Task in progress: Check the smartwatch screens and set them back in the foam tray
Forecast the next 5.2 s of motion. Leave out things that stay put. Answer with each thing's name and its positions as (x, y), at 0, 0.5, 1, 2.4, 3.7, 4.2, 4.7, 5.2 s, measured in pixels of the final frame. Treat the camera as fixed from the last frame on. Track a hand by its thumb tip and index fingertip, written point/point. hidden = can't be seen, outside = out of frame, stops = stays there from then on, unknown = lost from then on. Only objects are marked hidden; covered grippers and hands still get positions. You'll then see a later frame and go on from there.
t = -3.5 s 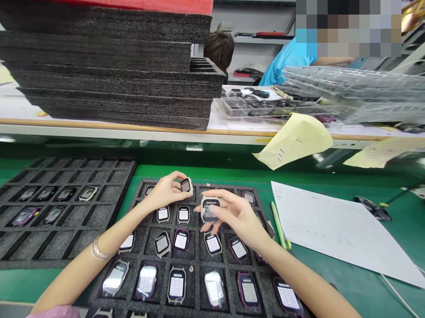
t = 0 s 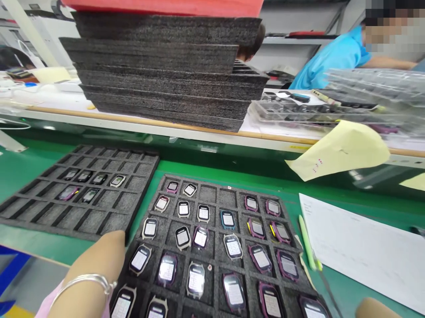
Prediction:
silver smartwatch: hidden hidden hidden (209, 200) (209, 200) (210, 191) (206, 193) (206, 193)
silver smartwatch: hidden hidden (249, 204) (245, 204) (241, 200) (231, 195) (228, 197) (228, 197)

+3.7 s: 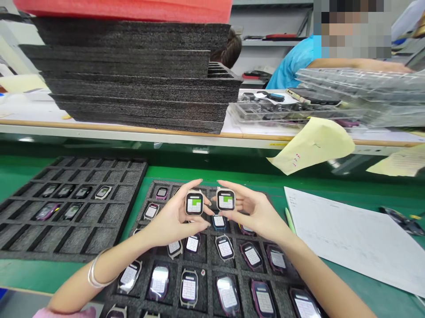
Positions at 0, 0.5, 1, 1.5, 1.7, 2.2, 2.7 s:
silver smartwatch: (194, 203) (199, 192) (196, 195) stops
silver smartwatch: (226, 200) (220, 195) (217, 197) stops
silver smartwatch: (180, 193) (180, 193) (180, 193) (180, 194) (178, 191) (191, 187) (193, 193)
purple smartwatch: hidden hidden (240, 199) (239, 199) (242, 190) (229, 195) (228, 201)
left hand: (209, 222)/(203, 180) (200, 200)/(203, 189) (171, 196)/(179, 189) (175, 198)/(183, 192) (178, 198)/(182, 190) (199, 203)/(196, 180) (198, 200)/(203, 183)
right hand: (220, 211)/(216, 181) (218, 202)/(215, 189) (239, 201)/(231, 195) (236, 206)/(234, 198) (236, 194)/(234, 190) (219, 205)/(224, 184) (227, 193)/(222, 187)

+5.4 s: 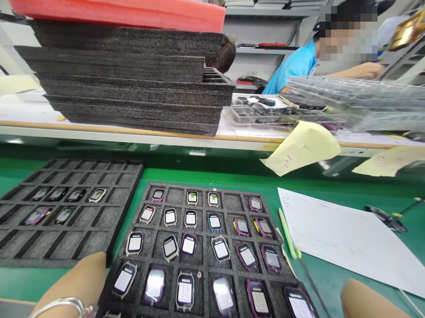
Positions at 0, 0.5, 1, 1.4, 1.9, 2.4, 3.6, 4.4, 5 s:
silver smartwatch: hidden hidden (161, 196) (192, 203) (191, 203) (190, 201) (188, 201) (177, 190) (174, 192)
purple smartwatch: hidden hidden (225, 201) (229, 201) (227, 203) (224, 203) (223, 208) (234, 198) (233, 198)

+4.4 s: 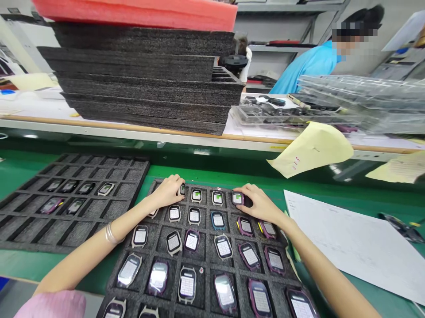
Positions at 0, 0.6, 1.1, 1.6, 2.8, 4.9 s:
purple smartwatch: (163, 189) (163, 189) (158, 183) (171, 168) (193, 194) hidden
purple smartwatch: hidden (258, 202) (248, 192) (231, 176) (232, 199) hidden
left hand: (183, 196)/(186, 185) (157, 192)/(165, 187) (162, 194)/(163, 181) (191, 182)/(190, 160) (201, 189)/(205, 185) unknown
right hand: (237, 204)/(231, 192) (259, 206)/(258, 201) unknown

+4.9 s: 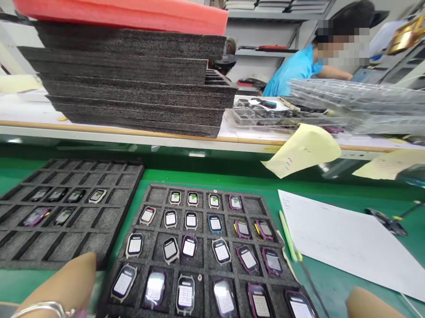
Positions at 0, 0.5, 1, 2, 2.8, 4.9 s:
purple smartwatch: hidden hidden hidden (191, 204) (188, 204) (156, 185)
purple smartwatch: hidden (247, 207) (225, 205) (231, 207) (229, 211) hidden

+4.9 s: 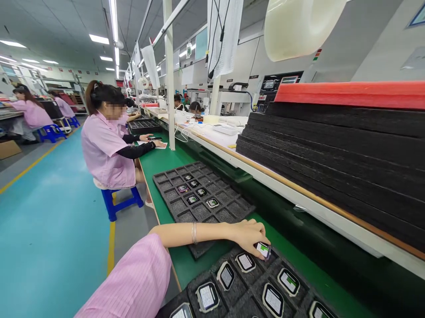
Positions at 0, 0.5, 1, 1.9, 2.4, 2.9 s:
black foam tray: (242, 299) (242, 299) outside outside stops
left hand: (265, 263)/(270, 246) (264, 269)/(254, 231) (247, 260)/(250, 249) outside/(317, 316) outside outside

